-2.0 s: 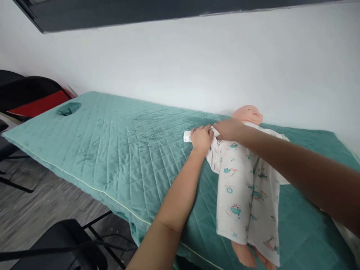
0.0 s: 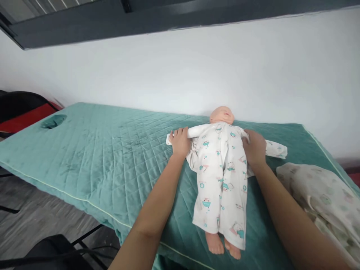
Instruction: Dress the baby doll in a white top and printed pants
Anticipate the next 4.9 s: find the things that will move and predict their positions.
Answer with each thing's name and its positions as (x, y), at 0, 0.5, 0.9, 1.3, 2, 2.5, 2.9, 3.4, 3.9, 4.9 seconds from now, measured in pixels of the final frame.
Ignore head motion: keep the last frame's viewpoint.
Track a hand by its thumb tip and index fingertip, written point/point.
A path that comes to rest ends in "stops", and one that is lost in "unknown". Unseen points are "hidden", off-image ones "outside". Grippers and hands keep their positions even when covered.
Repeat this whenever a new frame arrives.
baby doll: (222, 146) (221, 143) (215, 136) (210, 134) (208, 135) (202, 135) (220, 152) (211, 142) stops
white baby top: (247, 159) (259, 156) (257, 159) (255, 155) (255, 155) (253, 155) (247, 153) stops
printed baby pants: (222, 180) (222, 180) (222, 180) (222, 180) (222, 180) (222, 180) (222, 180) (213, 174) (213, 175) (213, 183)
left hand: (186, 137)/(188, 127) (201, 134)/(208, 129) (245, 139)/(245, 140) (240, 136)/(242, 134) (246, 132)/(247, 128) (239, 129)/(243, 123) (221, 134)/(221, 129) (204, 132)/(202, 128) (205, 134)/(203, 130) (202, 139)/(207, 138)
right hand: (244, 137)/(243, 131) (257, 137)/(254, 133) (256, 138)/(254, 135) (259, 136)/(256, 135) (260, 135)/(256, 135) (263, 134)/(263, 132) (266, 140)/(265, 130) (225, 138)/(225, 131) (217, 141)/(221, 128) (216, 142)/(216, 132)

